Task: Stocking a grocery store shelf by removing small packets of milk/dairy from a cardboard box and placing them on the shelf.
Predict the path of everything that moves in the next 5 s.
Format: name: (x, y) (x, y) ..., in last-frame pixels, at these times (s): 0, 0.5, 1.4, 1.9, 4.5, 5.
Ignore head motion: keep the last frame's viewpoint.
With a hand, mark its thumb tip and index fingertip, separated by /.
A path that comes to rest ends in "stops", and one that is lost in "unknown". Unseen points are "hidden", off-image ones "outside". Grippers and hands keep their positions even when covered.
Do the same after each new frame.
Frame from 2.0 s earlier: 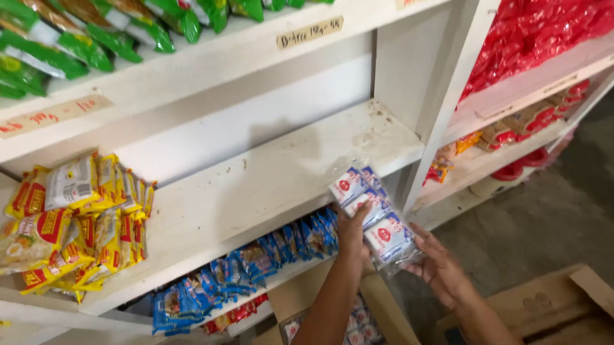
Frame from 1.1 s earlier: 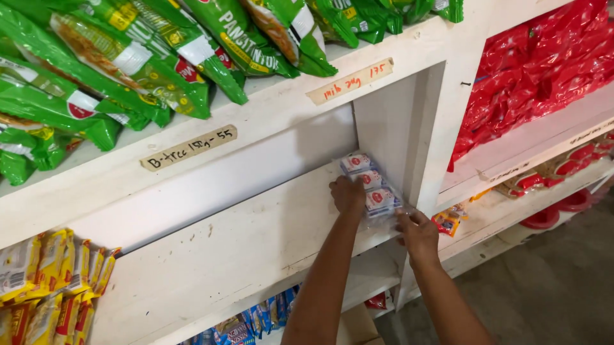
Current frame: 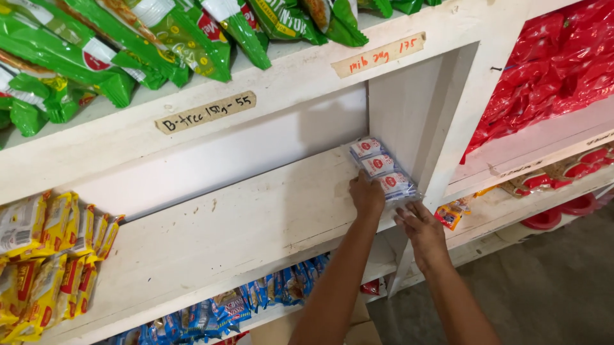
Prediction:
open cardboard box of milk packets: (350, 328) (350, 328) outside outside outside outside
left hand: (375, 181)/(363, 170) (365, 221)/(349, 195) outside outside outside outside
right hand: (409, 214)/(414, 201) (429, 279)/(434, 261) outside outside unknown

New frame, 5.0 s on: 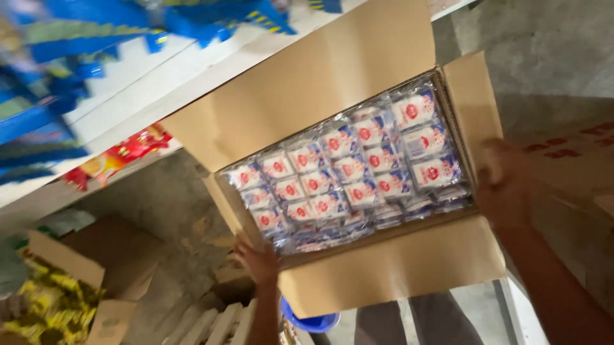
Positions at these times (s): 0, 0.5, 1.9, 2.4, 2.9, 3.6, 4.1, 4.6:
bundle of white and blue milk packets: (425, 142) (420, 152) (374, 168) outside hidden hidden hidden hidden
open cardboard box of milk packets: (345, 172) (332, 178) stops
left hand: (272, 242)/(247, 238) (367, 313)/(365, 295) (370, 287)/(369, 271) outside unknown
right hand: (485, 169)/(488, 148) (416, 171)/(453, 147) (374, 200)/(400, 182) outside outside unknown

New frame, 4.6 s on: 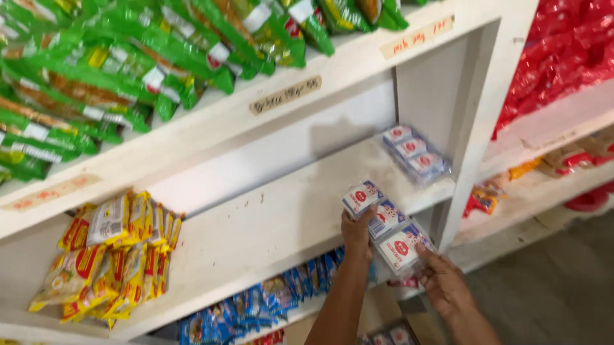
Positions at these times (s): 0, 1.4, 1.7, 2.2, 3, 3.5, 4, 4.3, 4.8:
bundle of white and blue milk packets: (386, 226) (383, 161) (386, 162) (382, 162) hidden hidden hidden hidden hidden
left hand: (374, 209)/(361, 202) (404, 167)/(378, 146) (426, 187)/(415, 162) (402, 195)/(404, 169) (409, 231)/(403, 204) outside outside outside outside
right hand: (422, 249)/(421, 249) (421, 210)/(426, 194) (433, 203)/(429, 171) (431, 202)/(429, 169) (437, 236)/(440, 215) outside outside outside outside

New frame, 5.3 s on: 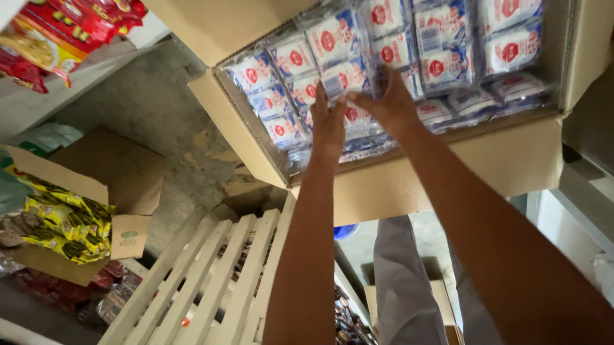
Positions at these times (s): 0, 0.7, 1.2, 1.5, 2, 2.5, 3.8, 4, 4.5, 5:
bundle of white and blue milk packets: (343, 77) (372, 153) (478, 291) (505, 333) outside hidden hidden hidden hidden hidden
left hand: (345, 99)/(320, 79) (322, 139)/(344, 129) (422, 225)/(408, 183) (415, 238)/(421, 210) (431, 325)/(405, 223) unknown
right hand: (349, 97)/(368, 75) (385, 175)/(403, 135) (470, 305)/(509, 240) (538, 285)/(519, 223) outside/(525, 321) unknown

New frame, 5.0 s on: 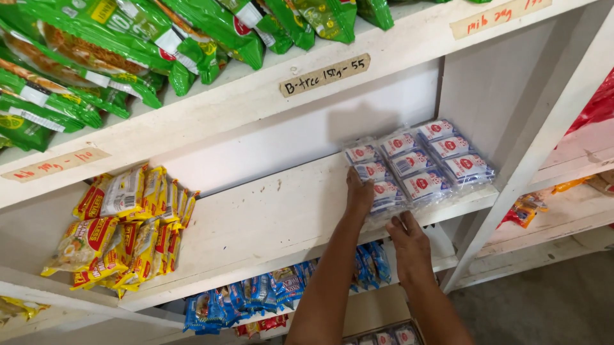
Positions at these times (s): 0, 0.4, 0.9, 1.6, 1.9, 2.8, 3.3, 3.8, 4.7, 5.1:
bundle of white and blue milk packets: (374, 176) (375, 175) (372, 199) stops
left hand: (370, 181)/(350, 166) (368, 181)/(350, 168) (358, 264)/(328, 239) outside outside outside outside outside outside outside
right hand: (391, 226)/(403, 212) (388, 226)/(398, 211) (434, 317)/(438, 306) outside outside outside outside outside outside outside

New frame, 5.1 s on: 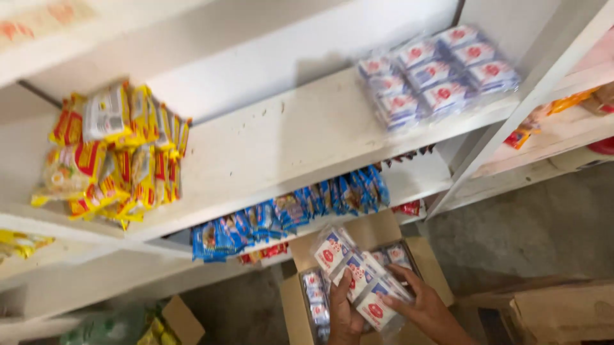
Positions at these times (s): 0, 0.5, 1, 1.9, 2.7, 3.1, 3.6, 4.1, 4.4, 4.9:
bundle of white and blue milk packets: (359, 280) (443, 128) (476, 44) (482, 44) hidden hidden hidden hidden hidden hidden
bundle of white and blue milk packets: hidden hidden hidden hidden (348, 318) (348, 318) (348, 318) (346, 322) (347, 319) (382, 313)
left hand: (348, 272)/(348, 258) (425, 110)/(413, 98) (471, 47)/(440, 33) (501, 52)/(458, 34) (379, 316)/(382, 300) outside/(362, 331) (370, 318)/(377, 304) (375, 322)/(372, 318) (370, 322)/(368, 322) (368, 320)/(372, 314)
right hand: (386, 296)/(387, 269) (493, 174)/(491, 170) (509, 80)/(512, 79) (461, 196)/(463, 186) (411, 326)/(409, 320) outside outside outside outside (420, 305)/(406, 304)

